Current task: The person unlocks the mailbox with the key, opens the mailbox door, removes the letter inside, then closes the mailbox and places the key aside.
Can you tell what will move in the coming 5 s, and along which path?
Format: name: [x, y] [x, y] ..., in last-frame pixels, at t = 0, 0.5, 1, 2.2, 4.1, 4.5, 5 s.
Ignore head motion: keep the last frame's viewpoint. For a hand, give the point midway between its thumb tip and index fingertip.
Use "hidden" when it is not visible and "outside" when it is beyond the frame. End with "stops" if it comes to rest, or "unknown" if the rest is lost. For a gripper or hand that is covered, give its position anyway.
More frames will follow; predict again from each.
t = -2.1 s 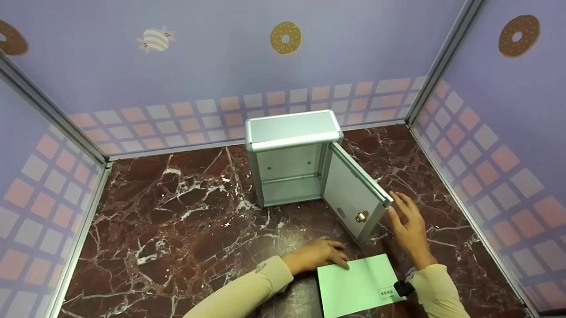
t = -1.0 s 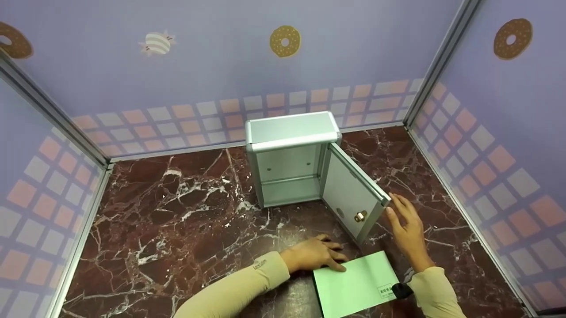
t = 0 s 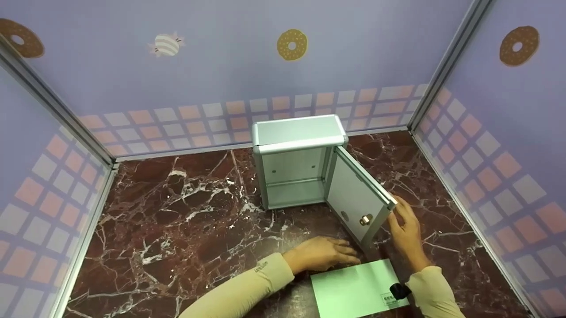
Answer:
metal mailbox door: [357, 197] [357, 195] [358, 196] [359, 196] [355, 198] [347, 199] [329, 200]
left hand: [347, 258] [341, 235] [317, 201] [270, 143] [264, 137] stops
right hand: [384, 200] [379, 202] [377, 203] [375, 206] [370, 210] [359, 218] [332, 221]

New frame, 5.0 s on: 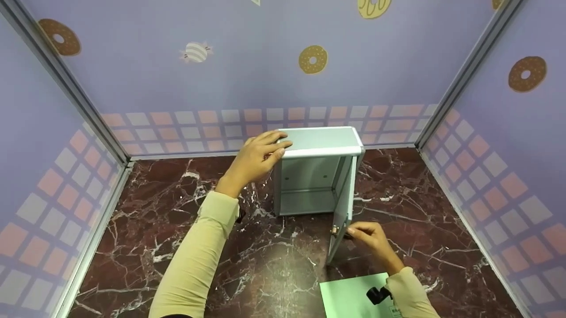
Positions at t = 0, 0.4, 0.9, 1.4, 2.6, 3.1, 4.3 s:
metal mailbox door: [343, 208] [337, 206] [328, 199] [325, 193] [316, 187] stops
small black-headed key: [348, 235] [334, 232] [316, 223] [307, 215] [295, 201] [293, 197] [292, 196]
right hand: [345, 229] [331, 227] [314, 219] [305, 213] [294, 199] [291, 194] [290, 192]

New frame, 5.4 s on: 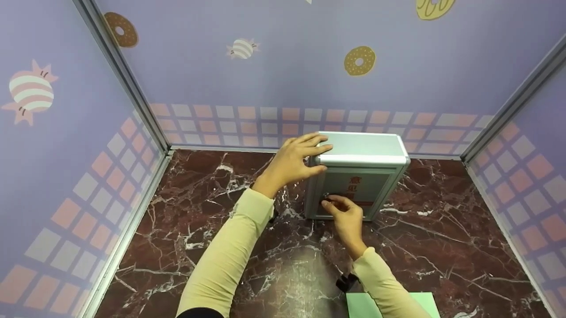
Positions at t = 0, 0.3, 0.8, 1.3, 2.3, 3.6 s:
small black-headed key: [326, 200] [326, 200] [326, 201] [327, 207] [322, 265] hidden
right hand: [322, 195] [322, 196] [322, 197] [323, 204] [320, 259] unknown

